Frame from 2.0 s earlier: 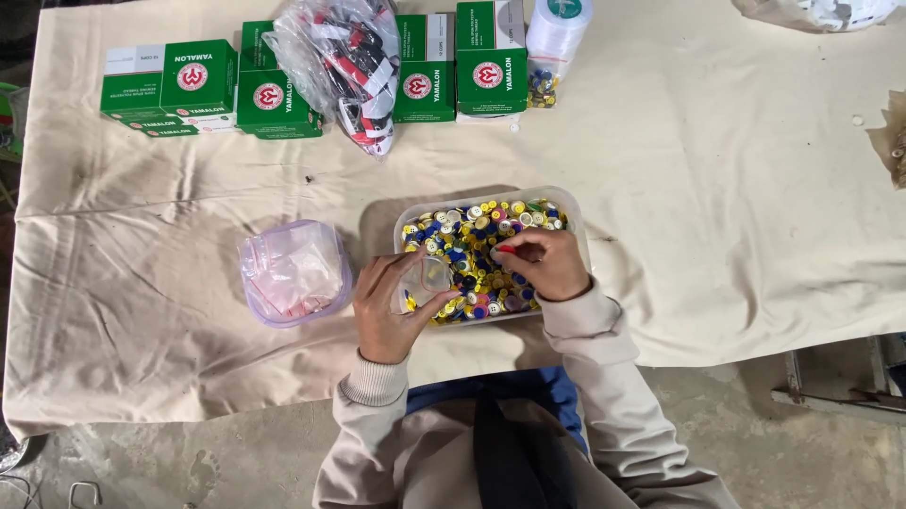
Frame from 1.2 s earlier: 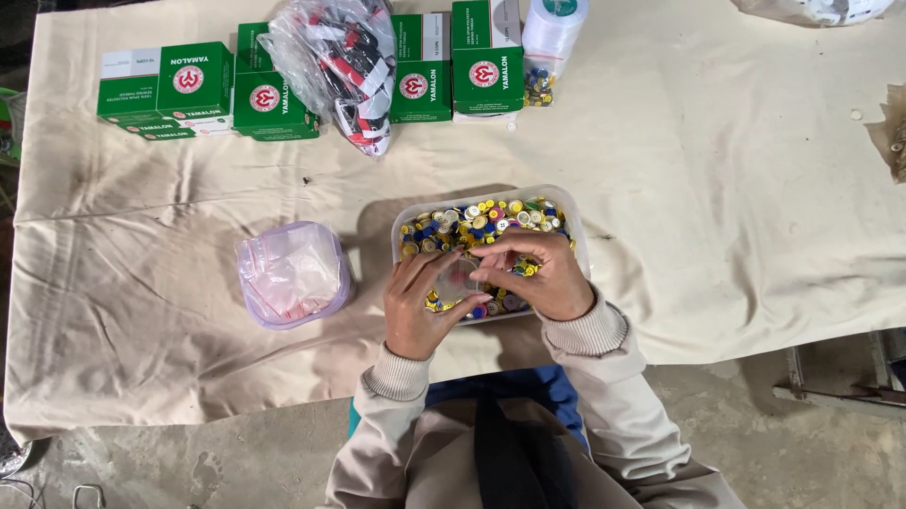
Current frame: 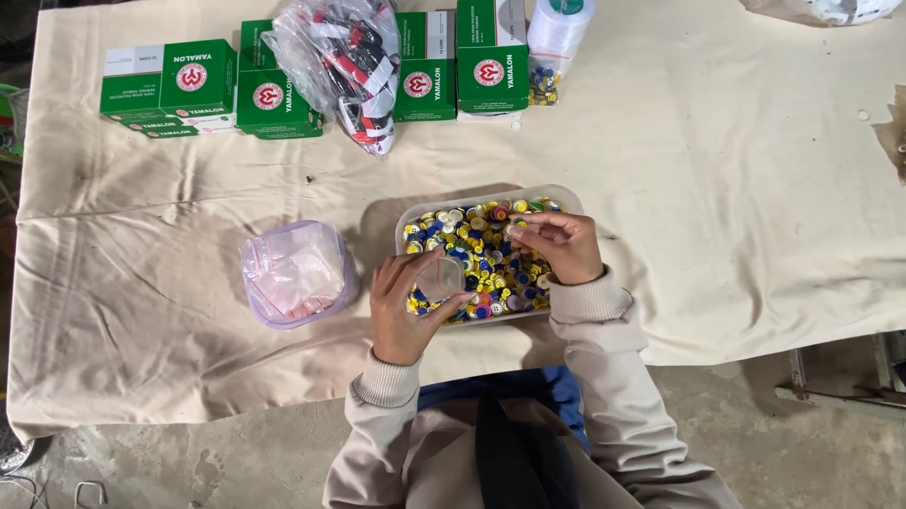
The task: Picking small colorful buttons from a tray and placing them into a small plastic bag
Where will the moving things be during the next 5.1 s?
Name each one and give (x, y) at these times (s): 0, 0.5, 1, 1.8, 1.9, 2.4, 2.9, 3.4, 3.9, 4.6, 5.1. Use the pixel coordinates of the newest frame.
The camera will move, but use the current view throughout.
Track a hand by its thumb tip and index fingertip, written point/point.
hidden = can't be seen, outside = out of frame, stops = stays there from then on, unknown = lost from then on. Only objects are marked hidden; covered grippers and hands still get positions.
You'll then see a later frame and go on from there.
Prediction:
small clear zip bag: (440, 279) (471, 274) (475, 272) (474, 271) (475, 271) (459, 268) (450, 267) (453, 271) (475, 271) (461, 267) (445, 265)
small green button: (520, 223) (492, 260) (494, 252) (498, 254) (499, 254) hidden hidden hidden hidden hidden hidden
blue button: hidden hidden hidden hidden hidden hidden hidden (514, 243) (497, 265) hidden hidden
left hand: (468, 289)/(441, 252) (499, 282)/(475, 239) (500, 282)/(477, 241) (498, 280)/(476, 239) (497, 280)/(477, 241) (483, 281)/(456, 243) (475, 279)/(444, 243) (480, 283)/(451, 246) (499, 280)/(479, 244) (486, 278)/(459, 242) (470, 277)/(439, 242)
right hand: (512, 234)/(515, 219) (494, 264)/(501, 250) (491, 255)/(495, 248) (493, 259)/(498, 264) (495, 261)/(497, 262) (527, 240)/(528, 233) (506, 259)/(506, 254) (521, 252)/(521, 245) (505, 268)/(499, 257) (513, 246)/(511, 237) (504, 242)/(503, 234)

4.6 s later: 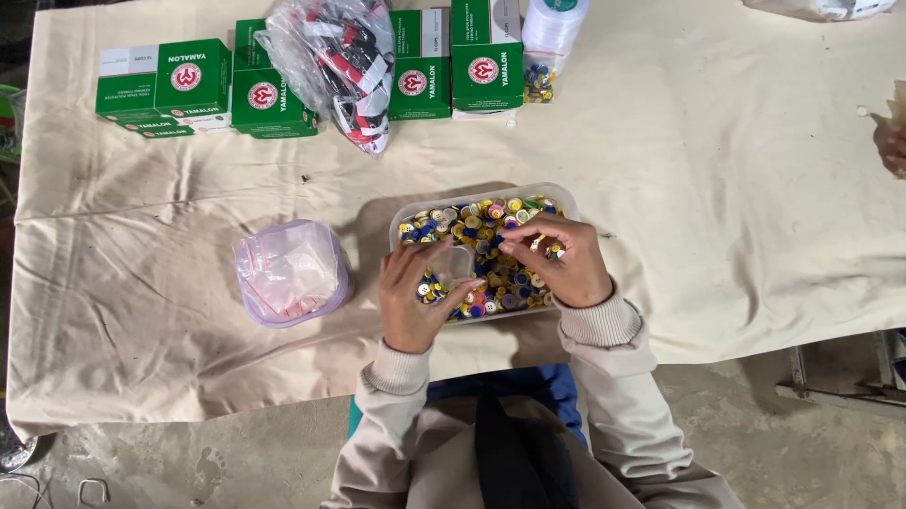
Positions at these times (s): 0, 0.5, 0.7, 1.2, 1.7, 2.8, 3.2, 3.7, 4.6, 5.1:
small clear zip bag: (452, 266) (435, 264) (441, 267) (470, 267) (475, 267) (467, 265) (447, 261) (464, 266) (463, 265) (452, 261)
blue button: hidden hidden (501, 235) (511, 247) (502, 257) hidden hidden hidden hidden hidden
left hand: (477, 276)/(449, 241) (461, 276)/(428, 241) (466, 277)/(436, 243) (493, 281)/(470, 243) (498, 275)/(477, 239) (489, 274)/(465, 240) (470, 271)/(441, 236) (485, 275)/(464, 239) (488, 277)/(464, 240) (473, 273)/(449, 235)
right hand: (504, 245)/(502, 235) (497, 240)/(496, 232) (504, 238)/(504, 231) (512, 256)/(511, 249) (501, 264)/(506, 253) (528, 238)/(524, 229) (520, 245)/(520, 240) (503, 260)/(502, 248) (514, 227)/(514, 217) (527, 238)/(528, 228)

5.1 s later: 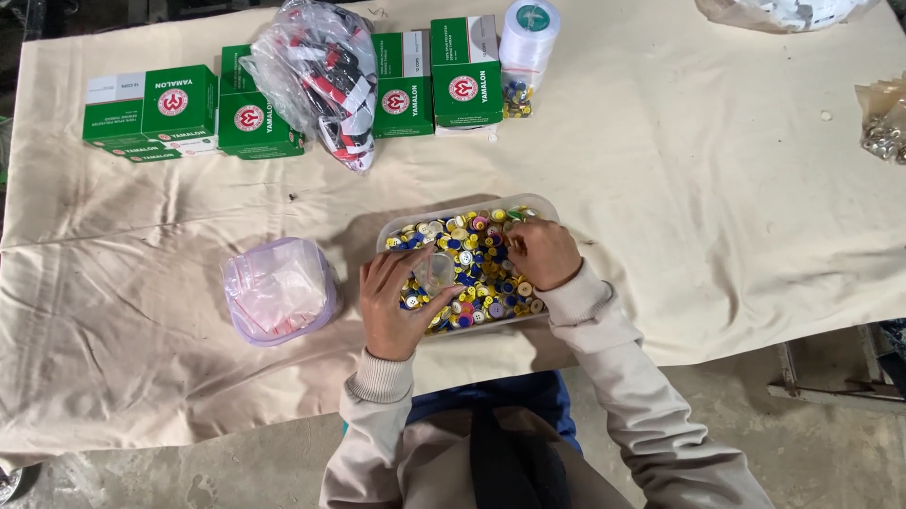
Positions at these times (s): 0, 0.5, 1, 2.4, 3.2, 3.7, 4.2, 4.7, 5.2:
small clear zip bag: (435, 271) (454, 273) (459, 277) (453, 266) (467, 268) (469, 268) (461, 269) (450, 272) (445, 279)
left hand: (456, 283)/(430, 246) (476, 281)/(454, 247) (475, 283)/(459, 253) (471, 277)/(444, 241) (482, 275)/(464, 245) (482, 275)/(465, 241) (481, 277)/(460, 243) (470, 281)/(443, 245) (466, 291)/(440, 254)
right hand: (511, 248)/(511, 238) (487, 266)/(481, 245) (468, 269)/(464, 252) (501, 250)/(499, 246) (481, 258)/(476, 247) (470, 268)/(478, 252) (479, 236)/(482, 234) (491, 245)/(494, 235) (487, 250)/(491, 244)

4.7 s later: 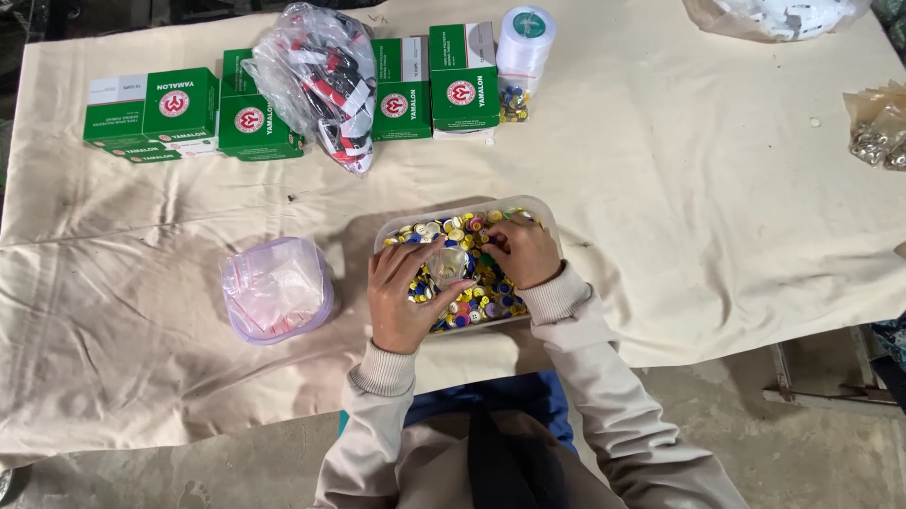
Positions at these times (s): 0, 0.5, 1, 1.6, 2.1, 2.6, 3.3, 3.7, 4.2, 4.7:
small clear zip bag: (447, 267) (442, 275) (452, 272) (444, 270) (441, 266) (462, 262) (454, 259) (456, 260) (461, 262) (465, 262)
left hand: (467, 277)/(441, 240) (463, 287)/(438, 250) (472, 283)/(447, 245) (463, 281)/(436, 246) (461, 278)/(434, 240) (479, 269)/(459, 232) (470, 273)/(444, 234) (473, 272)/(447, 232) (481, 274)/(459, 233) (482, 275)/(460, 235)
right hand: (488, 245)/(491, 235) (483, 249)/(487, 243) (462, 264)/(465, 253) (510, 234)/(509, 224) (498, 235)/(496, 226) (474, 257)/(474, 237) (514, 258)/(521, 250) (513, 247)/(513, 245) (506, 246)/(499, 242) (477, 257)/(475, 240)

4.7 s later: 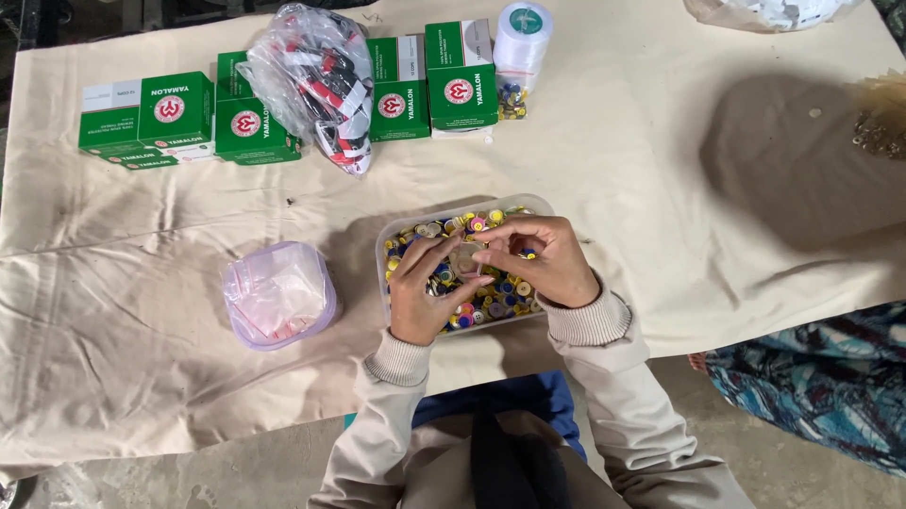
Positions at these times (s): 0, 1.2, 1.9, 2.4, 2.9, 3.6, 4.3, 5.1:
small clear zip bag: (466, 262) (455, 258) (478, 222) (481, 209) (492, 206) (531, 96) (517, 104) (515, 101)
small clear zip bag: hidden hidden hidden hidden hidden hidden (290, 281) (372, 249)
left hand: (483, 274)/(460, 235) (477, 270)/(453, 227) (490, 227)/(494, 210) (487, 209)/(495, 204) (469, 199)/(491, 195) (268, 254)/(242, 233) (266, 300)/(244, 299) (339, 255)/(352, 254)
right hand: (477, 257)/(475, 240) (499, 244)/(496, 241) (486, 206)/(483, 200) (492, 182)/(490, 180) (501, 190)/(500, 152) (546, 92)/(545, 90) (530, 97)/(538, 92) (522, 172)/(500, 165)

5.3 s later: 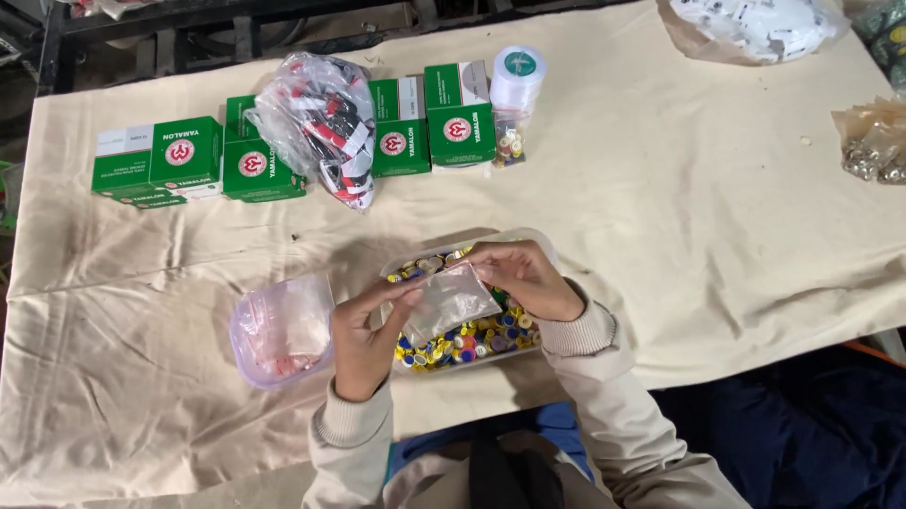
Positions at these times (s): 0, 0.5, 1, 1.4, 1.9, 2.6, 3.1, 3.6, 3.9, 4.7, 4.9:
small clear zip bag: (450, 300) (462, 314) (457, 325) (454, 317) (465, 321) (447, 311) (429, 310) (463, 304) (465, 302) (458, 305) (456, 299)
left hand: (415, 293)/(424, 280) (434, 328)/(438, 328) (460, 306)/(448, 331) (500, 358)/(456, 278) (453, 314)/(462, 291) (462, 316)/(442, 288) (450, 319)/(422, 284) (484, 316)/(461, 279) (484, 313)/(460, 273) (483, 312)/(460, 272) (475, 308)/(453, 272)
right hand: (472, 267)/(458, 262) (485, 301)/(485, 294) (456, 342)/(460, 328) (473, 322)/(474, 313) (470, 327)/(466, 312) (491, 298)/(486, 289) (488, 294)/(487, 289) (488, 311)/(482, 300) (480, 303)/(476, 288) (466, 301)/(465, 288) (493, 278)/(490, 272)

